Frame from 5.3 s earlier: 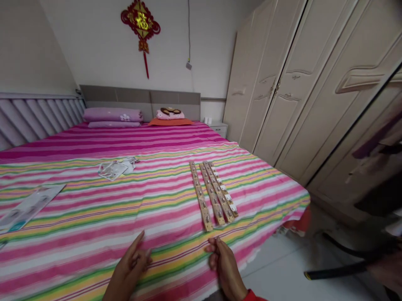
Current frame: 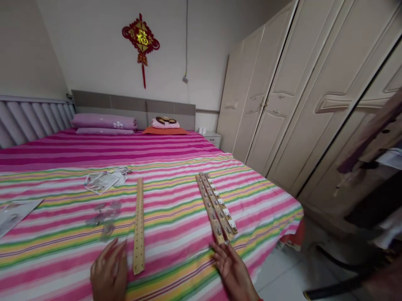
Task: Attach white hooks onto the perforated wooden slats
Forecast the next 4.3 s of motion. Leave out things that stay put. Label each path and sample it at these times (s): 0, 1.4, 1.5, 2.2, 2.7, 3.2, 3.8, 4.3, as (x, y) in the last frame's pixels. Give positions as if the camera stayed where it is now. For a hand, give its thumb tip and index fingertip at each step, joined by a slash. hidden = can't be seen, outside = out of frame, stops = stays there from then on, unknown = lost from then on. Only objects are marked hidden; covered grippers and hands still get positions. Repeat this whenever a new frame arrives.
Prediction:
perforated wooden slat: (210, 209) (123, 213) (124, 213) (118, 218) (118, 224) (156, 208) (173, 208) (174, 216)
clear adhesive hook: hidden (187, 187) (187, 187) (187, 187) (187, 187) (187, 187) (179, 183) (171, 180)
left hand: (124, 255)/(126, 242) (120, 230)/(120, 224) (116, 227)/(120, 223) (110, 203)/(110, 207) (104, 191)/(100, 193) (113, 188)/(109, 185) (194, 194)/(195, 188) (171, 182)/(169, 178)
right hand: (225, 242)/(219, 243) (116, 260)/(119, 247) (115, 256)/(119, 244) (107, 260)/(109, 247) (112, 271)/(112, 256) (167, 242)/(162, 233) (187, 240)/(175, 234) (186, 242)/(176, 236)

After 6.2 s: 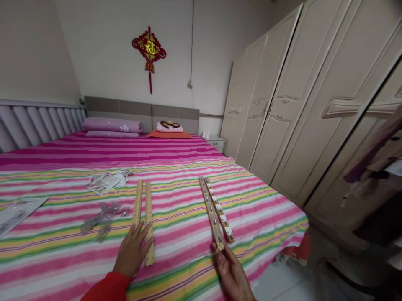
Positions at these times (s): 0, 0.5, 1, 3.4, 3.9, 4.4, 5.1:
perforated wooden slat: (211, 212) (198, 220) (148, 211) (121, 235) (130, 241) (147, 229) (158, 228)
left hand: (150, 238)/(150, 224) (148, 235)/(148, 224) (148, 236)/(142, 218) unknown
right hand: (222, 245)/(219, 243) (200, 257)/(198, 251) (142, 253)/(146, 242) (127, 282)/(127, 264) unknown

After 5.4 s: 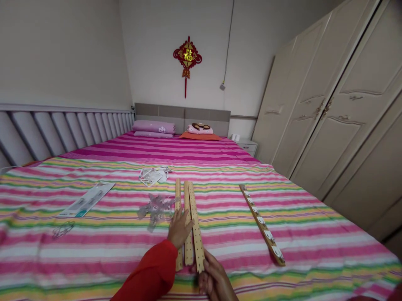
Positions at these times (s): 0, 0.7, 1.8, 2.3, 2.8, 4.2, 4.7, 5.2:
perforated wooden slat: (261, 222) (261, 222) hidden (193, 213) (175, 206) (174, 208) (175, 216) (177, 223)
left hand: (192, 221)/(187, 210) (195, 225)/(189, 211) (192, 226)/(189, 216) (188, 227)/(182, 216) unknown
right hand: (204, 259)/(197, 246) (284, 265)/(277, 268) unknown

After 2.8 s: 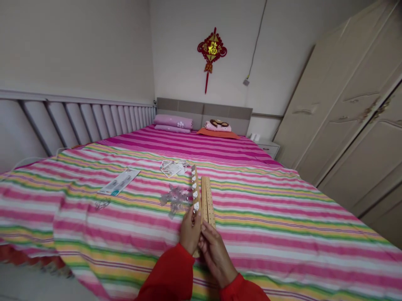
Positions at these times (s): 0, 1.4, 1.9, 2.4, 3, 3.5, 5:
perforated wooden slat: (195, 198) (193, 199) (194, 206) (198, 213) (201, 222) (217, 220) (224, 214)
right hand: (200, 227)/(199, 220) (199, 228)/(196, 218) (206, 236)/(201, 227) (214, 250)/(206, 238) (225, 267)/(213, 253) (239, 262)/(228, 251) (232, 243)/(225, 232)

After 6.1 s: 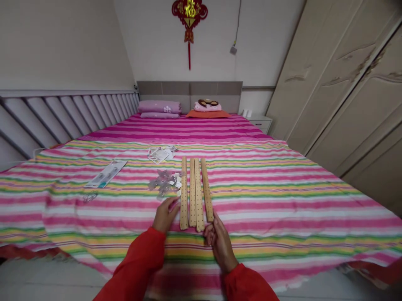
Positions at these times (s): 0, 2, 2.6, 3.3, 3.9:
left hand: (180, 204)/(181, 198) (167, 187)/(172, 209) (178, 198)/(181, 192) (178, 198)/(179, 187) (176, 192)/(175, 189)
right hand: (216, 219)/(212, 210) (245, 192)/(239, 214) (229, 203)/(227, 228) (215, 210)/(213, 235) (213, 213)/(211, 237)

